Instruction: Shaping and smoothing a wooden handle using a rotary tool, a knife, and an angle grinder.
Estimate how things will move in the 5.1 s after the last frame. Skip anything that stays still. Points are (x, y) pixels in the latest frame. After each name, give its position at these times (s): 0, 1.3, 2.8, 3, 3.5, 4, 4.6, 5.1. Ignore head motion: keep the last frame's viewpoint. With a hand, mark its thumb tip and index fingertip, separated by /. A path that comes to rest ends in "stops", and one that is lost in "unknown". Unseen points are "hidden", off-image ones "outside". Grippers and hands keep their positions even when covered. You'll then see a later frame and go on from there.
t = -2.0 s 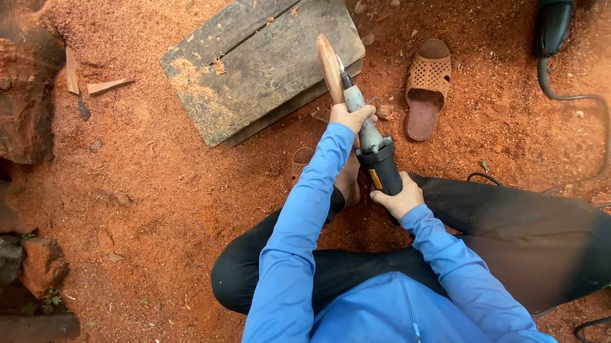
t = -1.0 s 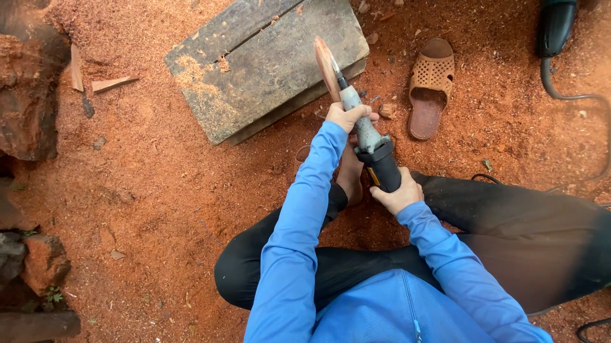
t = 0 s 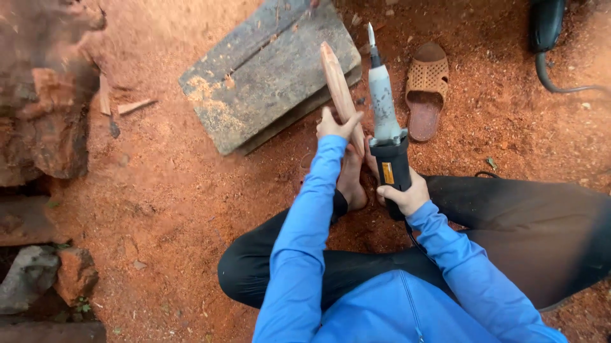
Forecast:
grey and black rotary tool: (388, 133) (382, 143) (369, 146) (367, 145) stops
left hand: (363, 116)/(341, 114) (386, 108)/(367, 114) (373, 113)/(363, 116) (371, 115)/(362, 118) (368, 113)/(357, 117) (368, 112)/(359, 116) (366, 113)/(358, 118) (362, 114)/(356, 117)

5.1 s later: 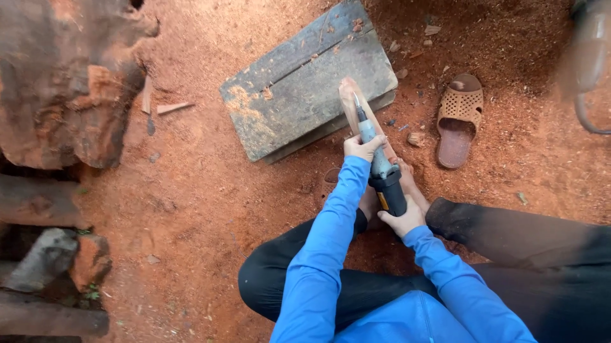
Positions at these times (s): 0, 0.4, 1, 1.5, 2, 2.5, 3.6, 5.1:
grey and black rotary tool: (382, 167) (376, 164) (371, 164) (371, 164) (369, 166) (371, 165) (393, 160) (391, 160)
left hand: (383, 136)/(376, 139) (379, 134)/(373, 136) (371, 135)/(366, 135) (373, 135)/(367, 136) (371, 135)/(369, 136) (375, 133)/(370, 136) (400, 128)/(387, 131) (391, 126)/(384, 131)
right hand: (378, 212)/(395, 200) (370, 208)/(389, 201) (369, 205)/(387, 199) (367, 206)/(384, 196) (368, 209)/(385, 194) (366, 208)/(382, 191) (390, 209)/(405, 199) (395, 208)/(413, 198)

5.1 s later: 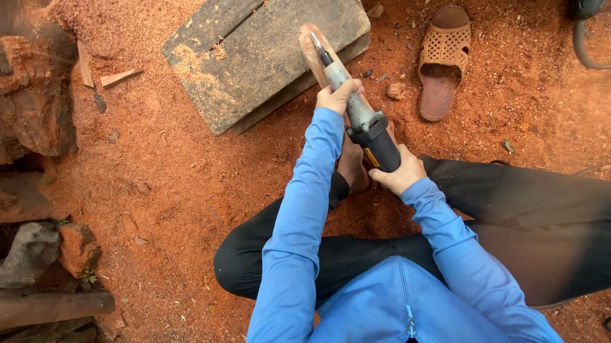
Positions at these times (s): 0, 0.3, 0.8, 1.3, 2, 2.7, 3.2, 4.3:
grey and black rotary tool: (364, 119) (364, 116) (368, 127) (367, 129) (364, 129) (363, 132) (367, 128) (437, 129)
wooden knife sheath: (333, 74) (333, 74) (333, 74) (333, 74) (333, 74) (333, 74) (333, 74) (292, 109)
left hand: (360, 80)/(353, 85) (360, 78)/(353, 81) (373, 91)/(359, 97) (371, 92)/(359, 97) (367, 93)/(357, 98) (363, 96)/(356, 100) (369, 92)/(361, 97) (280, 112)/(305, 84)
right hand: (372, 172)/(390, 157) (373, 170)/(391, 150) (365, 181)/(381, 173) (364, 182)/(381, 174) (363, 178)/(382, 168) (365, 177)/(382, 165) (365, 176)/(383, 163) (421, 206)/(409, 185)

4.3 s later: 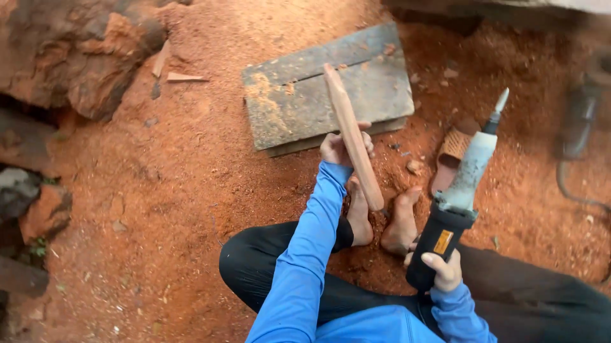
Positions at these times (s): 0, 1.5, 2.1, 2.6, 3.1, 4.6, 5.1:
grey and black rotary tool: (458, 197) (425, 170) (417, 180) (454, 120) (448, 91) outside outside
wooden knife sheath: (352, 136) (316, 86) stops
left hand: (340, 136)/(368, 123) (415, 135)/(427, 123) (416, 140)/(415, 141) (427, 68)/(426, 67) (439, 29)/(438, 21) unknown
right hand: (429, 259)/(420, 239) (416, 241)/(404, 225) (455, 299)/(462, 235) (590, 315)/outside (452, 165)/(489, 115) outside outside

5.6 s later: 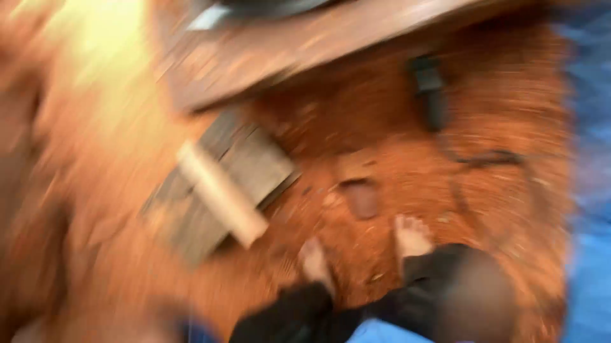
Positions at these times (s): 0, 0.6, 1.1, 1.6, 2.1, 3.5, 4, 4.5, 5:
wooden knife sheath: (221, 194) (237, 207) (212, 251) (187, 251) (180, 262) (163, 320) (166, 276) (163, 288) (170, 275)
large knife with dark handle: (282, 6) (282, 6) (282, 6) (372, 96) (238, 277) (249, 282) (345, 289) (315, 295) (301, 313)
left hand: (225, 124)/(201, 114) (243, 207)/(223, 204) (194, 264)/(200, 243) (166, 267)/(175, 241) (160, 270)/(166, 255) (134, 337)/(137, 297) (132, 299)/(139, 267) (120, 319)/(130, 276) (133, 293)/(147, 257)
right hand: (434, 42)/(439, 27) (442, 117)/(450, 103) unknown

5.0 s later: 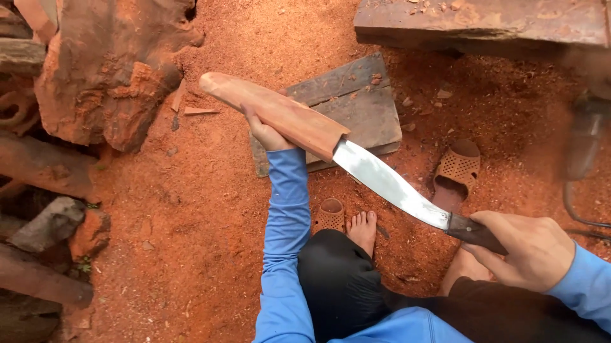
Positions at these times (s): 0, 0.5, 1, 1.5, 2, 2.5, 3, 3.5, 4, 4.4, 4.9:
wooden knife sheath: (277, 114) (308, 118) (348, 120) (341, 105) (336, 82) (334, 93) (333, 103) (331, 112) (332, 118) (333, 121) (368, 125)
large knife with dark handle: (403, 193) (397, 186) (391, 155) (391, 152) (391, 126) (389, 136) (385, 139) (385, 150) (387, 152) (384, 155) (426, 155)
left hand: (245, 107)/(263, 89) (275, 105)/(299, 88) (321, 95)/(350, 95) (320, 88)/(338, 85) (332, 70)/(342, 59) (331, 79)/(319, 71) (320, 85)/(314, 81) (313, 99)/(317, 80) (316, 106)/(316, 83) (321, 107)/(319, 88) (360, 154)/(305, 108)
right hand: (479, 250)/(473, 219) (455, 236)/(457, 211) (423, 203)/(432, 184) (424, 192)/(429, 171) (443, 174)/(429, 179) (430, 180)/(418, 179) (438, 180)/(423, 187) (432, 191)/(429, 208) (436, 195)/(425, 206) (430, 198)/(423, 206) (476, 211)/(470, 186)

